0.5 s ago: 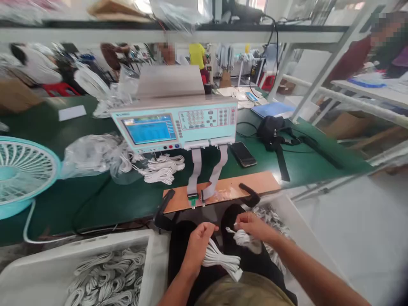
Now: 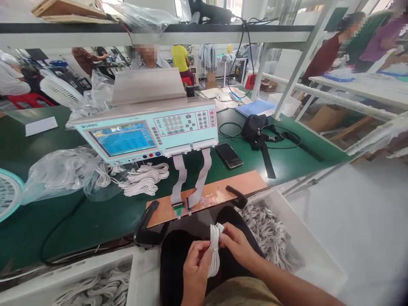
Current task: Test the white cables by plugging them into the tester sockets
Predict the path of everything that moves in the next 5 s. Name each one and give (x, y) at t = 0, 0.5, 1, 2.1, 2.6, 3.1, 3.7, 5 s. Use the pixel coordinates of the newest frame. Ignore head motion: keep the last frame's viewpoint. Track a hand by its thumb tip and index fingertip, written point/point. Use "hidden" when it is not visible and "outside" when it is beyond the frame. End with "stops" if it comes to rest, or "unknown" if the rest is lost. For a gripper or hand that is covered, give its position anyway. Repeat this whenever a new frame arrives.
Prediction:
coiled white cable: (215, 249) (197, 250) (191, 235) (192, 236) (190, 239) (190, 240) (190, 239) (184, 242)
left hand: (212, 249)/(211, 244) (194, 241)/(190, 246) (185, 229)/(183, 235) (179, 224)/(184, 231) (178, 221)/(183, 227) stops
right hand: (219, 235)/(218, 239) (200, 241)/(200, 244) (189, 221)/(191, 228) (185, 219)/(187, 225) (184, 219)/(186, 225) (184, 220)/(185, 224) (185, 220)/(187, 225) (182, 224)/(184, 222)

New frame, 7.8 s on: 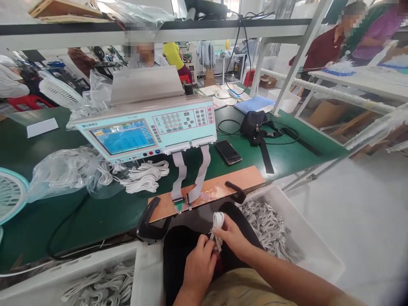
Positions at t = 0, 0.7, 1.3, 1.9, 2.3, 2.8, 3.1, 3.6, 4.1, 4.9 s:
coiled white cable: (217, 229) (203, 249) (194, 230) (191, 229) (189, 230) stops
coiled white cable: hidden (195, 287) (187, 275) (179, 264) (184, 255) (190, 251) (192, 252) (193, 251) (194, 248) (180, 246)
left hand: (213, 251)/(216, 250) (198, 236)/(196, 238) unknown
right hand: (214, 229)/(215, 222) (211, 246)/(204, 242) (191, 217)/(195, 225) (185, 212)/(186, 218) stops

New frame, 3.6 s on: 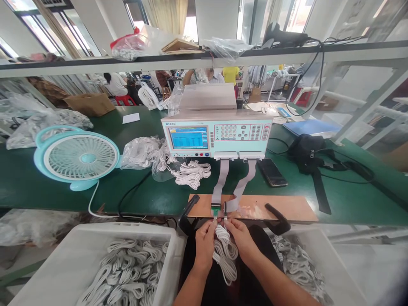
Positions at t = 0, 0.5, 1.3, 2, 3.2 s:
coiled white cable: (226, 264) (227, 263) (215, 253) (215, 248) (216, 265)
right hand: (225, 221)/(223, 226) (225, 221)/(222, 226) (224, 223)/(222, 227) (223, 224)/(223, 229) (227, 227)/(228, 236)

